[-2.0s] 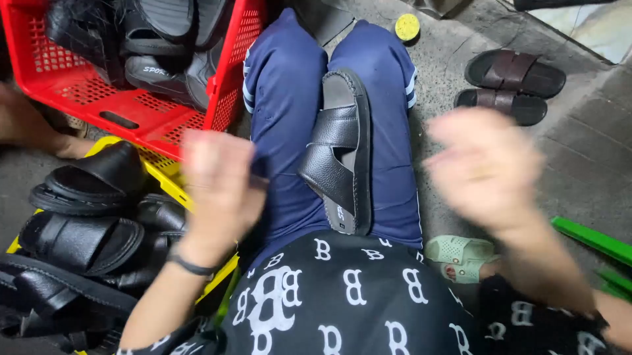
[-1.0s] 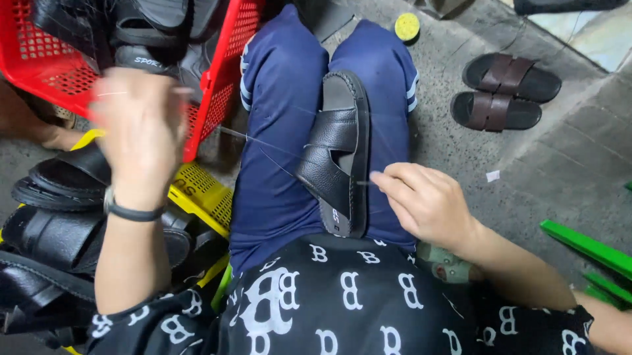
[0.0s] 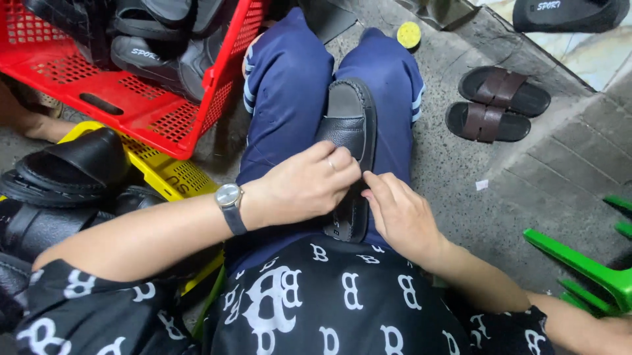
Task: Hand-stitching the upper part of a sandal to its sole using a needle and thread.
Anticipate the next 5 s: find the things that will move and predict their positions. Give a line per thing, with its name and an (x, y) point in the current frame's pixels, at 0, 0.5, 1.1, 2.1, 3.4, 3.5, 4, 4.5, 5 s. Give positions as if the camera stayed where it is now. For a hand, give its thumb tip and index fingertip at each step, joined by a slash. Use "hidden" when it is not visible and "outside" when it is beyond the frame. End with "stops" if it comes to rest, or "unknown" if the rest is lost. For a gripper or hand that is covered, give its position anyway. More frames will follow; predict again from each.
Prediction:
wooden-handled stitching awl: (373, 184) (372, 188) hidden (392, 196) (394, 194) (394, 194) (394, 189) (389, 185) (384, 181)
thin dark thread: (317, 165) (345, 174) hidden (310, 134) (318, 156) (317, 154) (339, 163) (312, 146) (289, 131)
left hand: (353, 189)/(350, 176) (341, 177)/(342, 166) (343, 140)/(358, 128) (325, 207)/(349, 174) (261, 105)/(263, 76) (301, 159)/(314, 128) (321, 173)/(307, 184) (354, 193)/(358, 183) (341, 185)/(341, 169)
right hand: (367, 193)/(364, 175) (364, 192)/(368, 175) (455, 215)/(422, 182) (370, 193)/(361, 178) (526, 154)/(521, 129) (394, 184)/(394, 164) (381, 188)/(376, 164) (371, 187)/(363, 166) (388, 188)/(368, 172)

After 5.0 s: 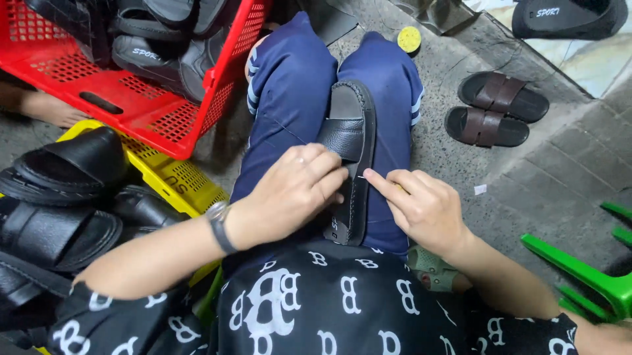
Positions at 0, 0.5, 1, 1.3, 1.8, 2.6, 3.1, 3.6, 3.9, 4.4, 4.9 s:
black leather sandal: (351, 158) (346, 160) (344, 158) (345, 144) (356, 166) (347, 161) (345, 160) (351, 160) (362, 168) (352, 170) (352, 170)
wooden-handled stitching awl: (385, 183) (375, 182) (369, 188) hidden hidden (398, 195) (368, 189) (393, 199) (406, 213) (396, 198) (397, 195)
thin dark thread: (291, 133) (279, 128) (286, 137) (290, 143) (298, 154) (299, 154) (338, 173) (291, 159) (372, 193) (357, 191) (262, 131)
left hand: (342, 187)/(343, 171) (348, 196)/(346, 157) (237, 79)/(232, 60) (320, 165)/(326, 163) (355, 203)/(369, 205) (334, 185)/(338, 169) (336, 182)/(333, 159) (343, 194)/(348, 173) (354, 197)/(364, 153) (327, 224)/(352, 159) (185, 59)/(176, 64)
right hand: (389, 191)/(369, 174) (374, 193)/(363, 176) (358, 198)/(358, 178) (358, 200)/(360, 181) (371, 199)/(368, 184) (391, 198)/(370, 182) (362, 189)/(357, 177) (393, 205)/(380, 184) (396, 214)/(385, 193) (373, 201)/(369, 193) unknown

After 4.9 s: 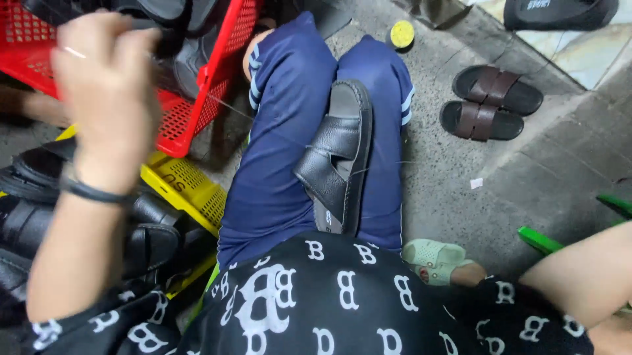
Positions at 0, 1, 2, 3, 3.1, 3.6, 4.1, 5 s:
black leather sandal: (338, 159) (338, 159) (337, 150) (347, 153) (345, 156) (340, 156) (345, 141) (348, 155)
wooden-handled stitching awl: (387, 185) (389, 178) (367, 170) (397, 183) (400, 185) (378, 176) stops
thin dark thread: (252, 122) (284, 144) hidden (381, 153) (317, 148) hidden hidden hidden
left hand: (173, 50)/(164, 55) (172, 80)/(137, 57) (348, 184)/(346, 155) (336, 175)/(347, 160) (327, 177)/(338, 164) (340, 186)/(334, 169) (337, 178)/(341, 171) (343, 184)/(346, 162)

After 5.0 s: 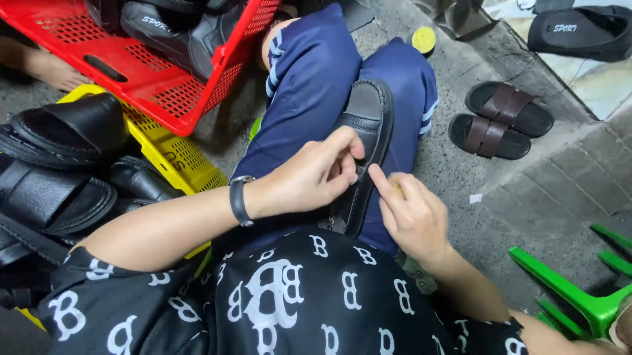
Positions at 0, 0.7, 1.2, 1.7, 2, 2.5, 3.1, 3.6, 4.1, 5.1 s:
black leather sandal: (363, 153) (355, 158) (355, 158) (355, 158) (361, 151) (362, 153) (359, 152) (362, 130) (364, 153) (363, 158)
wooden-handled stitching awl: (389, 181) (390, 198) (400, 194) (411, 190) (418, 188) (391, 175) (389, 171) (395, 176) (402, 181) hidden
thin dark thread: hidden (342, 169) (279, 111) hidden hidden hidden hidden (297, 140) hidden (263, 97)
left hand: (355, 182)/(361, 160) (321, 208)/(336, 149) (187, 26)/(170, 24) (354, 138)/(353, 154) (363, 184)/(373, 168) (358, 178)/(357, 154) (359, 180)/(361, 147) (366, 189)/(362, 184) (357, 184)/(362, 160) (191, 3)/outside
right hand: (381, 187)/(373, 171) (363, 186)/(353, 179) (616, 160)/(611, 142) (395, 168)/(375, 146) (395, 185)/(387, 161) (397, 185)/(379, 164) (393, 186)/(377, 164) (374, 181)/(374, 168) (392, 186)/(380, 167) (625, 187)/(614, 179)

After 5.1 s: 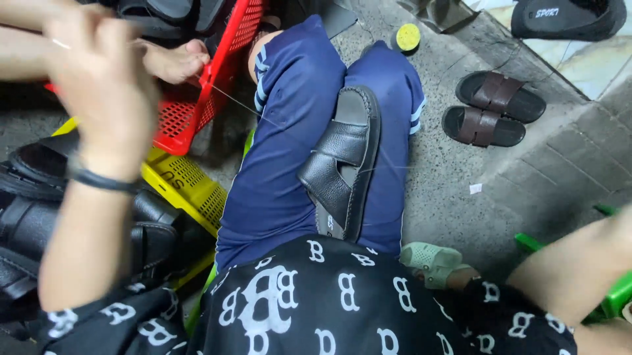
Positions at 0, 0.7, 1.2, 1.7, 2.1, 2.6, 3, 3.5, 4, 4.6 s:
black leather sandal: (344, 164) (344, 164) (344, 164) (344, 164) (357, 159) (350, 161) (353, 159) (346, 170) (361, 156) (355, 160)
wooden-handled stitching awl: hidden hidden hidden hidden (404, 173) (386, 170) (380, 170) (393, 179) (384, 172) (392, 170)
thin dark thread: (252, 110) (418, 205) (537, 263) (274, 146) hidden hidden hidden (331, 149) (337, 156) (350, 168)
left hand: (171, 29)/(157, 23) (353, 164)/(373, 145) (351, 167)/(377, 156) (95, 65)/(79, 38) (362, 180)/(358, 146) (360, 180)/(363, 132) (350, 171)/(349, 161) (92, 164)/(95, 168) (359, 178)/(355, 179) (351, 180)/(352, 160)
right hand: (617, 168)/(605, 161) (390, 168)/(374, 156) (448, 219)/(431, 217) (409, 179)/(400, 163) (398, 180)/(377, 160) (387, 180)/(374, 161) (375, 177)/(374, 166) (395, 188)/(398, 164) (382, 177)/(378, 167) (386, 181)/(373, 163)

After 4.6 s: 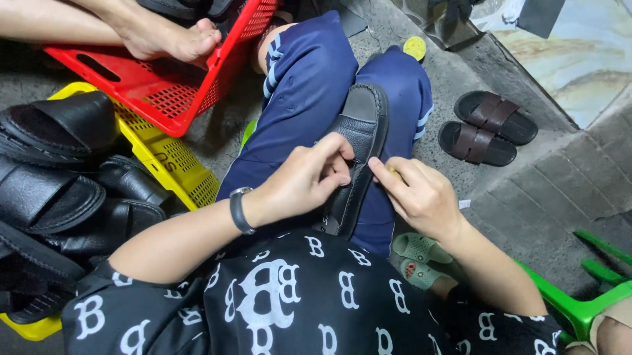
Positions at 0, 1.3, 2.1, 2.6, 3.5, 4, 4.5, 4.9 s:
wooden-handled stitching awl: (391, 172) (382, 184) outside (574, 214) (471, 197) (394, 183) (388, 168) (381, 163)
thin dark thread: (351, 165) (345, 165) (501, 213) (349, 164) hidden hidden (282, 121) (282, 121)
left hand: (349, 177)/(353, 157) (328, 207)/(350, 151) unknown
right hand: (384, 181)/(372, 163) (357, 183)/(354, 177) outside (377, 180)/(380, 156) (447, 184)/(472, 158) (376, 174)/(377, 163) (397, 180)/(378, 157) (395, 174)/(377, 155)

